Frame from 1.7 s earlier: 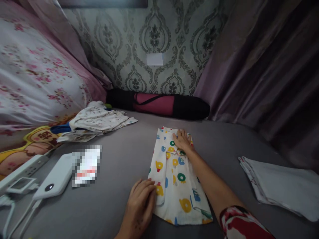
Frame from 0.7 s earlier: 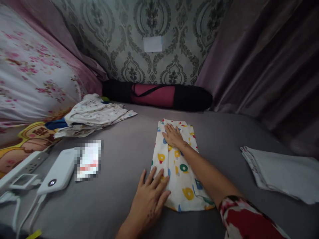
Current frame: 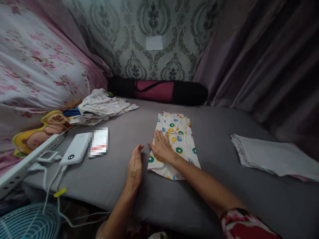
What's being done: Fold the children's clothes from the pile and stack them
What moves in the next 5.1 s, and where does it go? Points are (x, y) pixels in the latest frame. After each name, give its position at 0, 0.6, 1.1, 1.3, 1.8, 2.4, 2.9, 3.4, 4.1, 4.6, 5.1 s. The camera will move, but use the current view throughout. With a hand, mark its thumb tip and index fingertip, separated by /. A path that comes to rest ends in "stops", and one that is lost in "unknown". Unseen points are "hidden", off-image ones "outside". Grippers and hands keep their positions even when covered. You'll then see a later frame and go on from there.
left hand: (136, 151)/(141, 146) (141, 147)/(141, 142) (166, 164)/(165, 150) (171, 170)/(172, 156) (169, 171)/(172, 159) (168, 171)/(169, 157) (168, 169)/(168, 156) (167, 166)/(167, 155) (166, 167)/(167, 156) (169, 174)/(171, 158) (168, 180)/(170, 164)
right hand: (149, 144)/(154, 134) (174, 158)/(174, 143) (184, 168)/(183, 152) (182, 175)/(178, 158) (179, 165)/(172, 156) (169, 126)/(171, 120) (175, 119)/(180, 116) (157, 118)/(159, 114) (173, 115)/(179, 111) (185, 143)/(183, 134) (196, 183)/(189, 167)

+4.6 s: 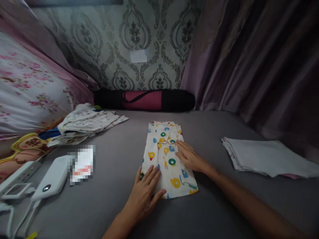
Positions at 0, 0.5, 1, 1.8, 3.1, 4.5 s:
white children's shirt with colorful print: (167, 157) (167, 156) (167, 156) (166, 146) stops
left hand: (162, 191)/(163, 172) (161, 198)/(162, 179) (145, 190)/(153, 184) (147, 157)/(148, 156) (163, 166)/(165, 155) (133, 148)/(136, 145)
right hand: (176, 153)/(175, 143) (191, 198)/(182, 180) (197, 188)/(183, 182) (189, 159)/(186, 154) (176, 172)/(168, 159) (142, 167)/(137, 157)

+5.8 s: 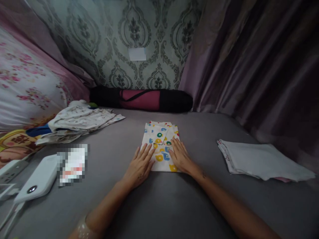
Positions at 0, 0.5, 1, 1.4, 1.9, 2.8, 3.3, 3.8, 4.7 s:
white children's shirt with colorful print: (161, 146) (163, 146) (162, 142) (162, 142) (164, 158) (163, 143) stops
left hand: (154, 161)/(156, 149) (153, 170)/(155, 158) (152, 160)/(153, 160) (140, 163)/(149, 157) (132, 180)/(147, 172) (146, 133)/(147, 134) (147, 133)/(145, 135) (146, 133)/(144, 136) (146, 141)/(143, 140)
right hand: (169, 151)/(169, 140) (186, 154)/(183, 147) (183, 167)/(177, 156) (187, 163)/(177, 156) (199, 182)/(183, 174) (178, 134)/(178, 138) (177, 134)/(179, 136) (178, 134)/(179, 138) (186, 147)/(183, 146)

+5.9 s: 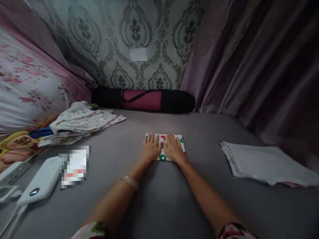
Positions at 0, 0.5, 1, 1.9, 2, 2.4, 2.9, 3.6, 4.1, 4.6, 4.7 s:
left hand: (161, 144)/(157, 136) (158, 144)/(151, 136) (150, 143)/(149, 137) (136, 135)/(140, 139) (136, 135)/(140, 139) (136, 135)/(140, 139) (145, 138)/(147, 135) (164, 145)/(161, 137) (163, 145)/(160, 138) (158, 138)/(158, 138) (155, 136)/(155, 136)
right hand: (165, 143)/(168, 136) (171, 141)/(178, 136) (171, 143)/(174, 136) (151, 142)/(155, 134) (150, 143)/(154, 135) (142, 141)/(147, 133) (151, 139)/(154, 133) (169, 142)/(172, 135) (170, 143)/(173, 135) (174, 138)/(173, 137) (176, 137)/(174, 137)

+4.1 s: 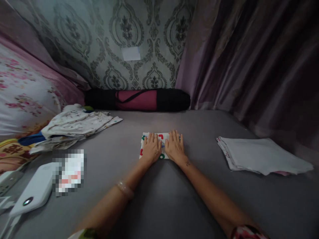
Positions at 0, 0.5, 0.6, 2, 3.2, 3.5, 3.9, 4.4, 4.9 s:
left hand: (160, 141)/(158, 135) (156, 135)/(155, 134) (152, 133)/(152, 133) (143, 152)/(152, 149) (162, 137)/(161, 131) (161, 137)/(160, 131) (156, 136)/(153, 130) (143, 133)/(144, 130) (138, 131)/(141, 130)
right hand: (167, 139)/(171, 131) (171, 134)/(170, 133) (173, 132)/(171, 132) (188, 154)/(176, 151) (164, 138)/(165, 130) (167, 137)/(167, 131) (174, 137)/(175, 130) (167, 137)/(169, 130) (157, 138)/(160, 130)

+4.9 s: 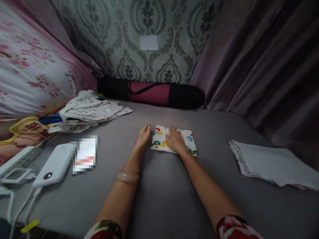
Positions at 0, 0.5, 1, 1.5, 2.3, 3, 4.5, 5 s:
white children's shirt with colorful print: (173, 140) (174, 140) (174, 141) (175, 140) (172, 141) (173, 141) (301, 170) (277, 163)
left hand: (149, 127)/(152, 126) (149, 127)/(151, 126) (165, 136)/(164, 130) (171, 135)/(167, 128) (155, 133)/(150, 135) (157, 138)/(152, 137) (274, 158)/(269, 157) (266, 161)/(262, 163)
right hand: (167, 135)/(170, 129) (153, 134)/(157, 127) (170, 135)/(172, 128) (181, 135)/(185, 129) (192, 137)/(195, 141) (190, 141)/(190, 142) unknown

